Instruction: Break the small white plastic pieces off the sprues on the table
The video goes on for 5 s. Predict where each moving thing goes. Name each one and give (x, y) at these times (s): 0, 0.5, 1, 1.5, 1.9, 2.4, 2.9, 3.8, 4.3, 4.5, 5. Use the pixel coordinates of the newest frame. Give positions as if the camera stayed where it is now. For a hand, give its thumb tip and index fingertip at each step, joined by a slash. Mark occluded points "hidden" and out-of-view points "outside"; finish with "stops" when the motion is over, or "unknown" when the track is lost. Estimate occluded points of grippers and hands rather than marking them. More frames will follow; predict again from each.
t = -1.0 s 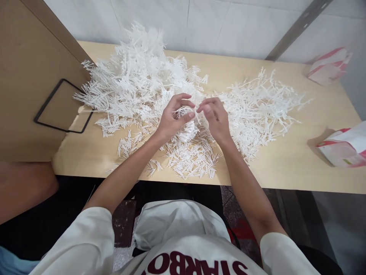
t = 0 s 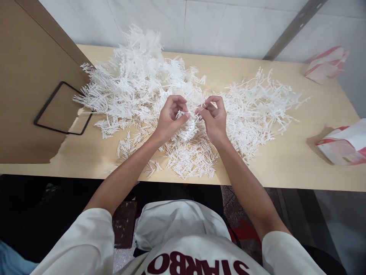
white branched plastic sprue: (193, 114) (208, 111) (206, 108) (186, 114) (181, 115) (183, 115) (178, 113) (183, 114) (178, 115) (179, 115) (179, 122)
left hand: (195, 115)/(186, 103) (181, 110)/(179, 103) (197, 117)/(197, 110) (197, 117)/(192, 113) (193, 112)/(189, 121) (195, 115)/(193, 116) (191, 110)/(189, 113) (192, 113)/(190, 120) (192, 111)/(189, 114) (192, 112)/(189, 118) (195, 117)/(187, 122)
right hand: (200, 106)/(201, 100) (206, 103)/(205, 98) (200, 111)/(200, 102) (194, 113)/(193, 110) (194, 112)/(196, 112) (197, 111)/(196, 111) (206, 102)/(200, 103) (198, 109)/(196, 116) (192, 111)/(193, 117) (192, 113)/(193, 120) (191, 118)/(197, 123)

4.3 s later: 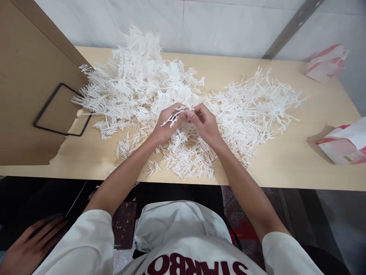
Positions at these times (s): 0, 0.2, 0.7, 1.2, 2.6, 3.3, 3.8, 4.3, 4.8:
white branched plastic sprue: (177, 115) (177, 115) (178, 123) (177, 120) (180, 122) (174, 119) (180, 123) (180, 123) (172, 116)
left hand: (190, 111)/(188, 114) (190, 112)/(187, 118) (193, 118)/(186, 122) (188, 112)/(187, 115) (181, 124)/(184, 117) (186, 110)/(185, 113) (185, 122)/(184, 118) (185, 117)/(182, 116) (185, 107)/(182, 113)
right hand: (190, 112)/(191, 117) (190, 113)/(192, 120) (190, 118)/(196, 123) (189, 113)/(189, 116) (185, 121)/(187, 125) (185, 119)/(186, 117) (187, 120)/(189, 127) (188, 120)/(188, 127) (183, 118)/(183, 115)

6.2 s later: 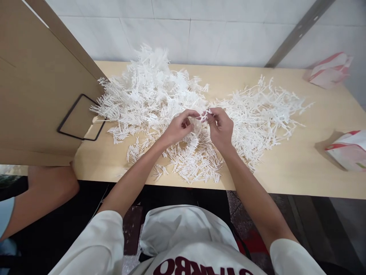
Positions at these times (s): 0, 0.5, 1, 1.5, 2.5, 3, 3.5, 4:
white branched plastic sprue: (204, 115) (231, 124) hidden hidden hidden hidden hidden hidden
white branched plastic sprue: hidden hidden hidden (200, 118) (204, 117) (193, 119) (191, 118) (193, 122)
left hand: (192, 126)/(199, 116) (192, 117)/(191, 103) (197, 124)/(190, 99) (186, 114)/(175, 97) (197, 125)/(199, 105) (194, 115)/(190, 117) (196, 119)/(193, 116) (198, 121)/(195, 122)
right hand: (206, 116)/(203, 115) (227, 122)/(228, 117) (212, 113)/(209, 110) (198, 122)/(202, 129) (202, 117)/(198, 126) (191, 126)/(195, 127) (202, 116)/(201, 111) (201, 118)/(198, 116)

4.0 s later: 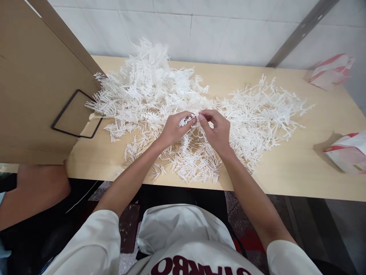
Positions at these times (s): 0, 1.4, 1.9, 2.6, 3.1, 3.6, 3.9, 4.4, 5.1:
white branched plastic sprue: (193, 121) (203, 130) (201, 127) (196, 131) (194, 133) (194, 130) (193, 127) (193, 127) (193, 130)
left hand: (197, 120)/(195, 121) (199, 120)/(200, 124) (196, 118)/(195, 118) (194, 120)/(192, 123) (190, 117)/(186, 124) (196, 120)/(192, 123) (195, 123)/(191, 126) stops
right hand: (201, 117)/(198, 114) (201, 116)/(205, 126) (200, 115)/(199, 123) (196, 124)/(195, 129) (198, 127)/(195, 132) (196, 118)/(194, 120) (197, 120)/(200, 129) (201, 121)/(204, 131) (197, 122)/(199, 131)

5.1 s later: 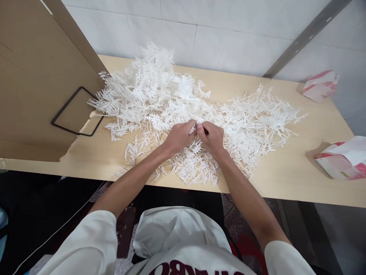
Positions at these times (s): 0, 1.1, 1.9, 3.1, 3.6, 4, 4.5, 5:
white branched plastic sprue: (195, 132) (197, 134) (196, 134) (198, 138) (193, 129) (184, 124) (198, 131) (198, 130)
left hand: (198, 126)/(194, 129) (200, 121)/(192, 127) (198, 127)/(192, 130) (198, 123)/(195, 127) (200, 121)/(195, 128) (194, 114)/(192, 117) (203, 126)/(199, 111) (199, 123)/(200, 119)
right hand: (199, 125)/(201, 134) (198, 125)/(197, 128) (202, 128)/(203, 133) (196, 129)/(197, 131) (197, 130)/(201, 138) (200, 127)/(200, 128) (205, 119)/(200, 115) (202, 121)/(200, 117)

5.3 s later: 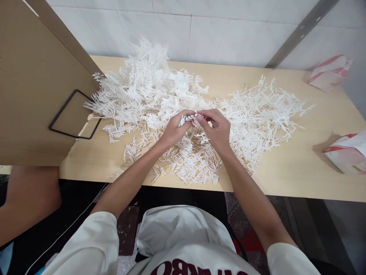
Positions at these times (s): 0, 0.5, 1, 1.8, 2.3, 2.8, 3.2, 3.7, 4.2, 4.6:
white branched plastic sprue: (195, 125) (193, 127) (193, 125) (193, 126) (191, 122) (193, 127) (193, 126) (192, 123) (194, 126) (182, 117)
left hand: (194, 120)/(196, 116) (195, 123)/(197, 122) (195, 122)/(196, 120) (194, 125)/(195, 125) (195, 121)/(197, 120) (194, 128)/(195, 128) (195, 126)/(196, 125) (198, 124)/(196, 123) (198, 126)/(199, 126) (190, 113)/(188, 113)
right hand: (199, 118)/(196, 113) (201, 122)/(197, 124) (198, 117)/(195, 117) (201, 123)/(196, 124) (199, 123)/(197, 120) (199, 129)/(201, 129) (199, 127)/(198, 125) (197, 126)/(201, 123) (197, 128)/(205, 128) (205, 115)/(203, 111)

